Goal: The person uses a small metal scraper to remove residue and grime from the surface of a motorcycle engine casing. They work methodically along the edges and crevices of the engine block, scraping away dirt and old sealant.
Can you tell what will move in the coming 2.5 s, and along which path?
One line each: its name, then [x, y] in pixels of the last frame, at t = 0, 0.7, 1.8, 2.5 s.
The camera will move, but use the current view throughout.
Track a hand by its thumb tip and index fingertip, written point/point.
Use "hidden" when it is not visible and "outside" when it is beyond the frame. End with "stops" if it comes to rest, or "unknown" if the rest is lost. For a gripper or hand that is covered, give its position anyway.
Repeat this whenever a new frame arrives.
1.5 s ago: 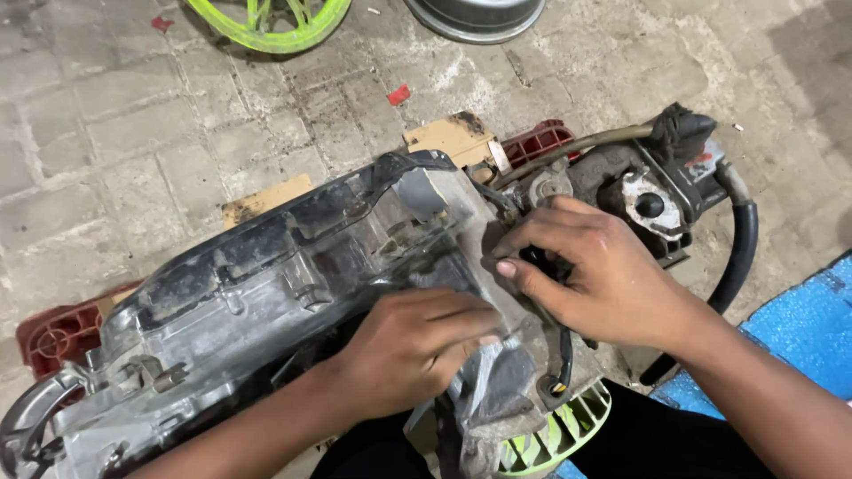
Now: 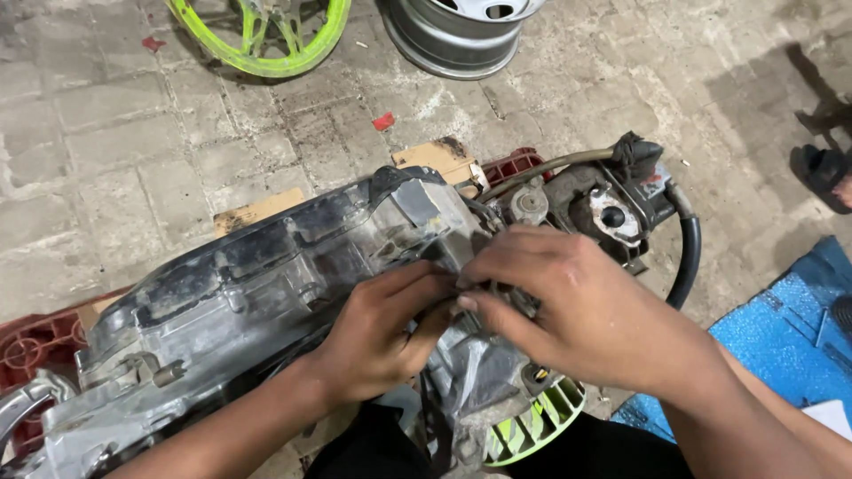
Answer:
left hand: [455, 304]/[463, 294] [455, 325]/[455, 304] stops
right hand: [459, 305]/[460, 292] [484, 284]/[476, 288] [483, 302]/[470, 299] [491, 288]/[479, 302]

